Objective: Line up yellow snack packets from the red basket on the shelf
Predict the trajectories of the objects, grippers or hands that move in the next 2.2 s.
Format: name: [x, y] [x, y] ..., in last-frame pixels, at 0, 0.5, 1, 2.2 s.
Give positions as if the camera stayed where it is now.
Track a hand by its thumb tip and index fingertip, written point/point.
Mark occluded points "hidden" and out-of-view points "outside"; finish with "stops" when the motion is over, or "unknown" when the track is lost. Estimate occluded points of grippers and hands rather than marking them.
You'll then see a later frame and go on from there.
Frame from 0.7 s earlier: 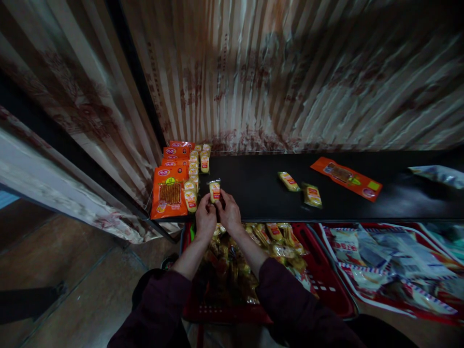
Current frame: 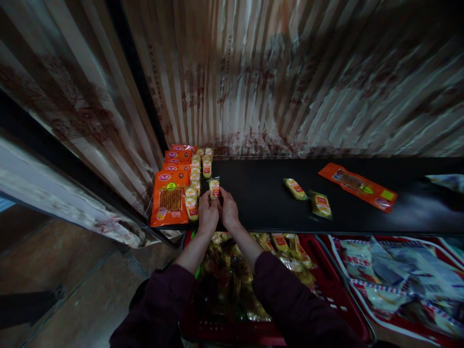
yellow snack packet with red label: [214, 188] [211, 179] [208, 175] [207, 172]
left hand: [213, 197]/[212, 190] [214, 189]/[210, 182] [213, 184]/[209, 178] [213, 184]/[209, 177]
right hand: [217, 198]/[217, 187] [215, 190]/[214, 179] [213, 186]/[211, 176] [212, 185]/[210, 175]

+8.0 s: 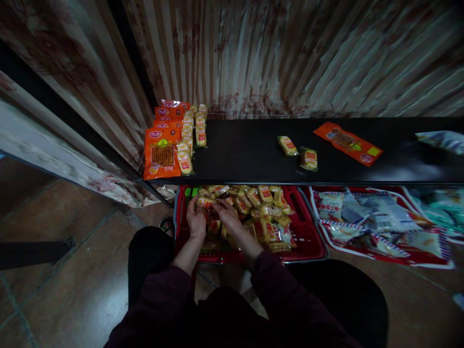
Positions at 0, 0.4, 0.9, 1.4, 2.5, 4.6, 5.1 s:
yellow snack packet with red label: [205, 203] [207, 203] [211, 203] [218, 193] [218, 179] [211, 172] [210, 168]
left hand: [198, 206]/[198, 196] [199, 205]/[200, 195] [205, 203]/[202, 191] [211, 193]/[210, 181] [211, 182]/[215, 177] [208, 177]/[215, 176] [211, 177]/[220, 174]
right hand: [214, 203]/[212, 200] [214, 207]/[214, 204] [217, 210]/[215, 202] [223, 204]/[222, 193] [220, 192]/[224, 181] [215, 190]/[210, 174] [213, 190]/[204, 175]

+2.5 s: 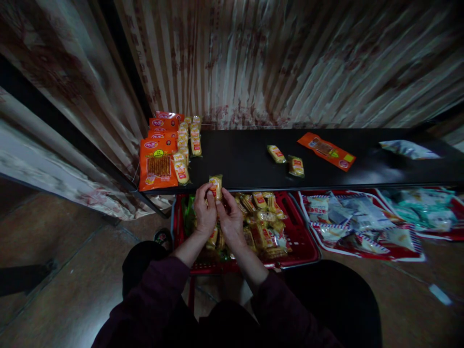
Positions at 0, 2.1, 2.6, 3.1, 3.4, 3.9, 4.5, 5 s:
yellow snack packet with red label: [215, 188] [209, 181] [208, 177] [208, 179] [209, 179] [208, 177] stops
right hand: [218, 201]/[221, 189] [214, 199]/[208, 183] [211, 199]/[203, 184] [215, 196]/[208, 183] [216, 195]/[211, 180] [211, 193]/[213, 178] [213, 188]/[212, 175] [211, 185]/[212, 174]

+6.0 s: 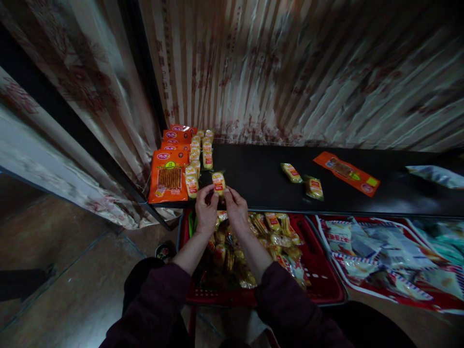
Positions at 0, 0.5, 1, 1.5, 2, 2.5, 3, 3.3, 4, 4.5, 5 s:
yellow snack packet with red label: [218, 184] [218, 177] [216, 170] [212, 165] [209, 164] stops
left hand: [216, 194]/[215, 187] [213, 187]/[216, 180] [218, 184]/[215, 172] [217, 177]/[212, 168] stops
right hand: [226, 189]/[221, 186] [224, 182]/[218, 181] [220, 176]/[217, 175] [216, 173]/[215, 171] [216, 174]/[213, 169] [217, 176]/[214, 166] [213, 172]/[211, 163] stops

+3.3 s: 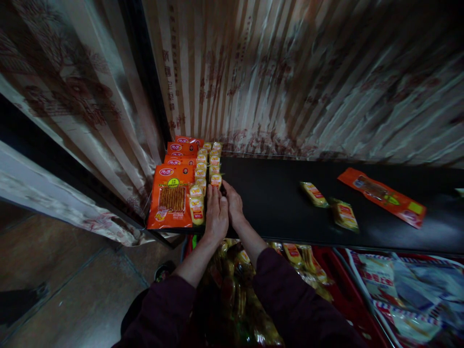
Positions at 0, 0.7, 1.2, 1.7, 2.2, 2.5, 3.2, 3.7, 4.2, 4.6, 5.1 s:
yellow snack packet with red label: hidden hidden hidden hidden hidden hidden hidden hidden [233, 278] [240, 276] [245, 270]
left hand: [223, 197]/[217, 187] [223, 199]/[219, 187] [225, 200]/[219, 187] [224, 200]/[219, 187] [240, 230]/[244, 216] [254, 269]/[259, 251] [228, 282]/[231, 279] [228, 280]/[230, 279] [236, 299]/[228, 270] [237, 289]/[231, 263] [237, 265]/[241, 260]
right hand: [221, 192]/[218, 181] [220, 192]/[217, 180] [220, 193]/[219, 181] [221, 193]/[220, 181] [237, 217]/[230, 204] [250, 248]/[242, 231] [236, 290]/[227, 272] [233, 293]/[226, 276] [237, 287]/[236, 269] [243, 287]/[245, 264] [250, 287]/[252, 259]

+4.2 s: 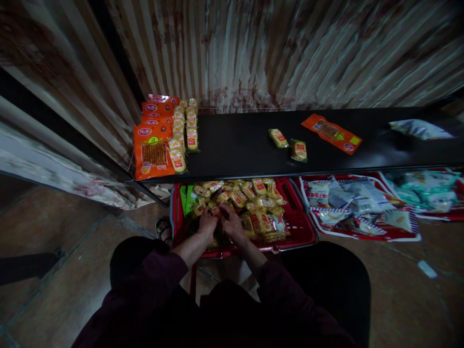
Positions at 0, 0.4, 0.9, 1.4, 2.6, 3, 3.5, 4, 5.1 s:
yellow snack packet with red label: [215, 210] [219, 205] [219, 196] [217, 191] [214, 173] [214, 169] [213, 166] [212, 167] [210, 170]
left hand: [217, 221]/[211, 206] [217, 213]/[212, 199] [214, 194]/[217, 191] [211, 183]/[213, 184] [205, 166]/[202, 164] [209, 171]/[209, 168] [209, 170]/[209, 167] [209, 169]/[208, 168] [209, 176]/[206, 172]
right hand: [218, 215]/[217, 204] [221, 210]/[223, 198] [222, 204]/[225, 189] [218, 195]/[221, 182] [217, 180]/[222, 169] [215, 178]/[222, 165] [214, 177]/[219, 163] [219, 175]/[217, 165] [213, 177]/[210, 165]

